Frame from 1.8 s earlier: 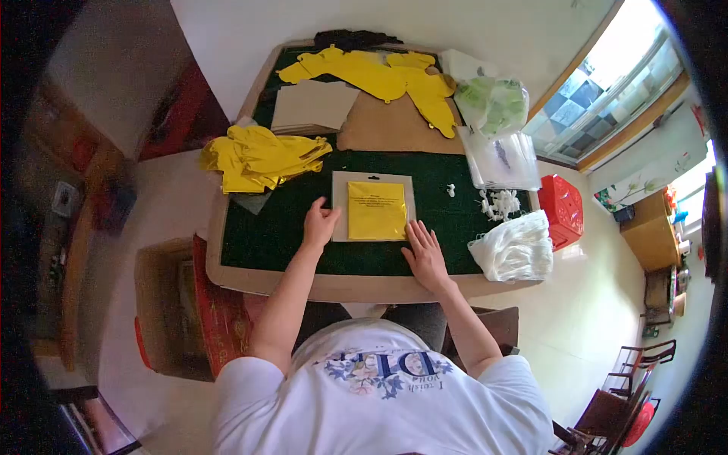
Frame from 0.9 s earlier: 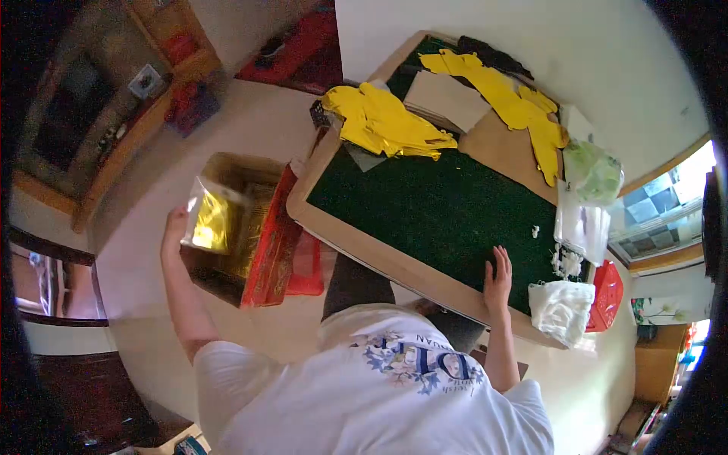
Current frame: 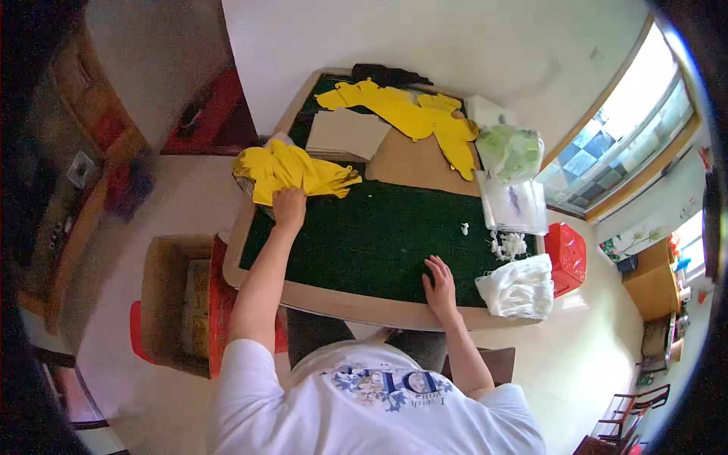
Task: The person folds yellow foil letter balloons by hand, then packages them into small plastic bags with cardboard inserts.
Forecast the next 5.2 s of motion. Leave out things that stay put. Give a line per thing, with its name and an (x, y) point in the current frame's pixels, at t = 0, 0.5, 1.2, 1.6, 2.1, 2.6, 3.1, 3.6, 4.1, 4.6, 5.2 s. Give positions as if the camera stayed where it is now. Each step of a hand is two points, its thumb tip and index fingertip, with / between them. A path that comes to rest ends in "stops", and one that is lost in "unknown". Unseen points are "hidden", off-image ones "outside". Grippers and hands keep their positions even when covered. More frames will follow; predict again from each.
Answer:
gold foil letter A balloon: (296, 172) (295, 169) (309, 189) (317, 194) (338, 224) (340, 224) (346, 229) stops
second gold foil letter A balloon: hidden hidden (309, 190) (317, 195) (338, 224) (341, 224) (348, 229) stops
left hand: (304, 198)/(301, 197) (296, 178)/(292, 179) (298, 196)/(280, 190) (304, 205)/(297, 204) (350, 279)/(358, 273) (377, 267)/(375, 248) (385, 267)/(380, 264) (382, 263)/(378, 263) (381, 263)/(379, 264) (368, 251)/(366, 250) (379, 264)/(375, 263)
right hand: (427, 276)/(428, 261) (427, 278)/(427, 262) (367, 256)/(364, 241) (359, 269)/(354, 256) (399, 249)/(376, 254) (395, 269)/(394, 273) (395, 265)/(395, 267) (397, 260)/(395, 266) (396, 258)/(394, 266) (396, 264)/(398, 271) (396, 251)/(395, 260)

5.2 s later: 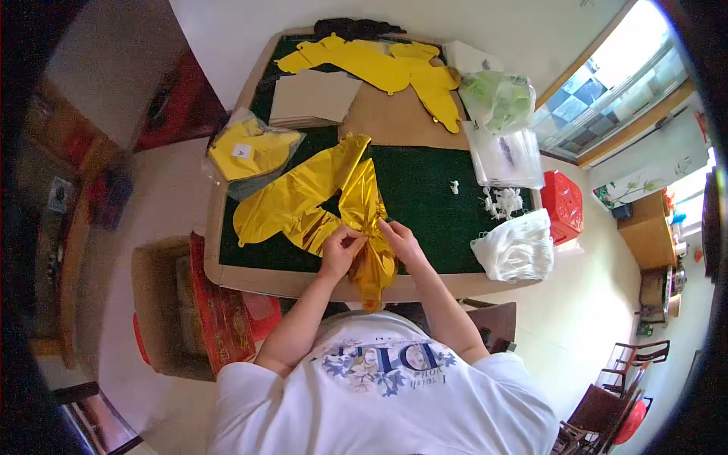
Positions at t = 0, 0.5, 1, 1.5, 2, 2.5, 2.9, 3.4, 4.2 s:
gold foil letter A balloon: (328, 201) (327, 201) (289, 209) (161, 199) (365, 222) (368, 230) (434, 211) (425, 224) (413, 223)
second gold foil letter A balloon: (328, 204) (327, 204) (334, 226) (329, 208) (303, 205) (306, 199) (296, 185) (263, 170) (253, 165)
left hand: (364, 239)/(359, 237) (365, 241)/(356, 242) (222, 195)/(233, 184) (117, 222)/(119, 201) (392, 269)/(389, 263) (264, 211)/(251, 207) (227, 173)/(222, 173) (244, 198)/(232, 193) (217, 156)/(209, 152)
right hand: (380, 223)/(381, 231) (380, 220)/(378, 225) (377, 234)/(379, 233) (388, 235)/(391, 236) (390, 240)/(389, 224) (415, 263)/(407, 218) (468, 240)/(474, 209) (466, 241)/(472, 210) (451, 236)/(447, 195)

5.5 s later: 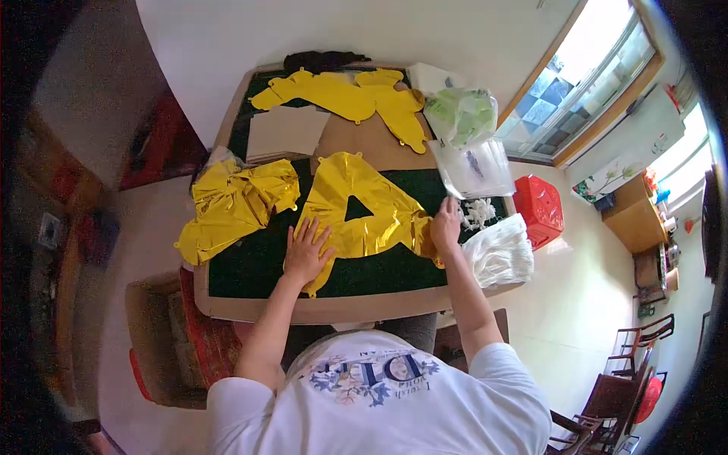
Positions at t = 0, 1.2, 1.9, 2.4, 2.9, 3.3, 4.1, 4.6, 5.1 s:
gold foil letter K balloon: (397, 107) (397, 107) (397, 107) (397, 107) (397, 107) (393, 102) (400, 107) (414, 48) (387, 69)
second gold foil letter K balloon: hidden hidden hidden hidden hidden hidden hidden (408, 56) (389, 68)
left hand: (332, 250)/(330, 227) (347, 215)/(342, 192) (366, 187)/(364, 167) (350, 214)/(351, 196) (305, 239)/(302, 224) (305, 239)/(303, 225) (307, 239)/(305, 229) (308, 241)/(307, 230) (331, 136)/(320, 109)
right hand: (441, 212)/(445, 193) (405, 213)/(409, 191) (412, 154)/(413, 150) (404, 141)/(404, 140) (405, 136)/(408, 137) (406, 123)/(412, 122) (416, 101)/(417, 106) (448, 28)/(453, 27) (404, 53)/(405, 39)

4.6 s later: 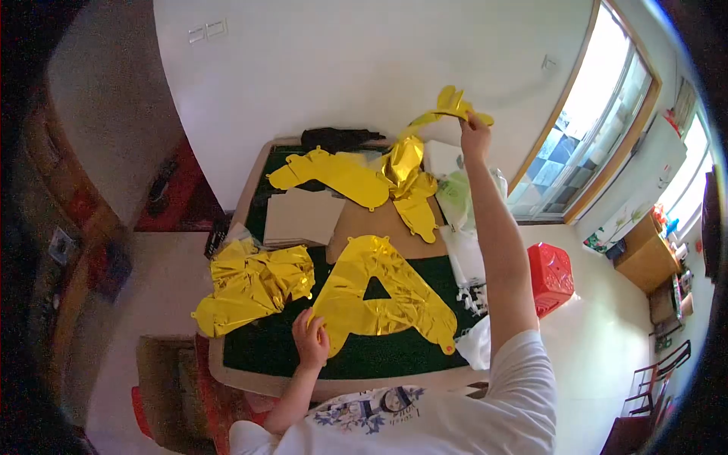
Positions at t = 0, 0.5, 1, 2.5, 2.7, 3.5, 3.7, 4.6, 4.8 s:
gold foil letter K balloon: (427, 136) (400, 180) (336, 246) (184, 329) (187, 331) (193, 325) (235, 315) (353, 277) (359, 284)
second gold foil letter K balloon: (421, 148) (402, 183) (373, 239) (464, 96) (438, 95) (416, 179) (411, 185) stops
left hand: (322, 328)/(321, 319) (346, 253)/(336, 230) (306, 217)/(300, 212) (133, 325)/(135, 318) (135, 331)/(134, 320) (151, 322)/(155, 309) (203, 302)/(211, 288) (320, 254)/(334, 244) (323, 259)/(341, 250)
right hand: (459, 117)/(464, 115) (417, 169)/(418, 154) (436, 179)/(430, 170) (447, 123)/(452, 96) (431, 154)/(428, 137) (432, 216)/(439, 197) (402, 232)/(400, 217) (374, 343)/(381, 315) (376, 342)/(386, 315)

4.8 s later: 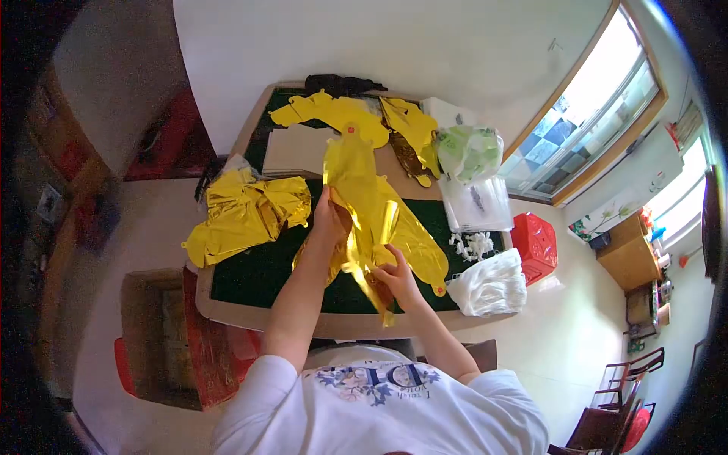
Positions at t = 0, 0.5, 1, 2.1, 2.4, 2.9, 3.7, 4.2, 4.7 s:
gold foil letter K balloon: (359, 210) (372, 241) (370, 236) stops
left hand: (326, 182)/(344, 175) (336, 242)/(334, 225) (340, 235)/(337, 218) (373, 258)/(372, 236) (368, 236)/(365, 214) (319, 184)/(312, 167) (345, 274)/(347, 258) (349, 277)/(350, 259) unknown
right hand: (373, 270)/(383, 245) (399, 267)/(414, 245) (370, 237)/(370, 220) (412, 231)/(415, 218) (413, 231)/(416, 218) unknown

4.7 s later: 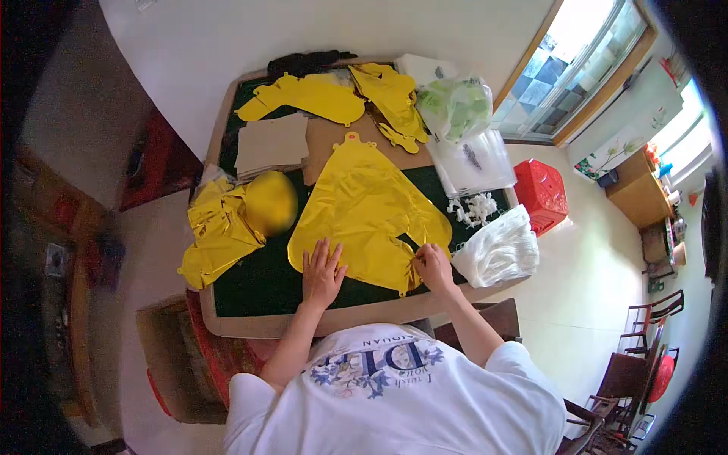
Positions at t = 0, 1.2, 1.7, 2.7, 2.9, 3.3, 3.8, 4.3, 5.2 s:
long gold foil letter balloon: (304, 97) (304, 97) (304, 97) (296, 93) (296, 94) (296, 93) (264, 73) (250, 67) (336, 170)
right hand: (416, 260)/(422, 256) (364, 203)/(364, 184) (347, 131)/(349, 115) (338, 104)/(339, 105) (337, 113)/(339, 113) (334, 112)/(336, 109) (281, 30)/(283, 30) (249, 6)/outside (394, 86)/(385, 43)

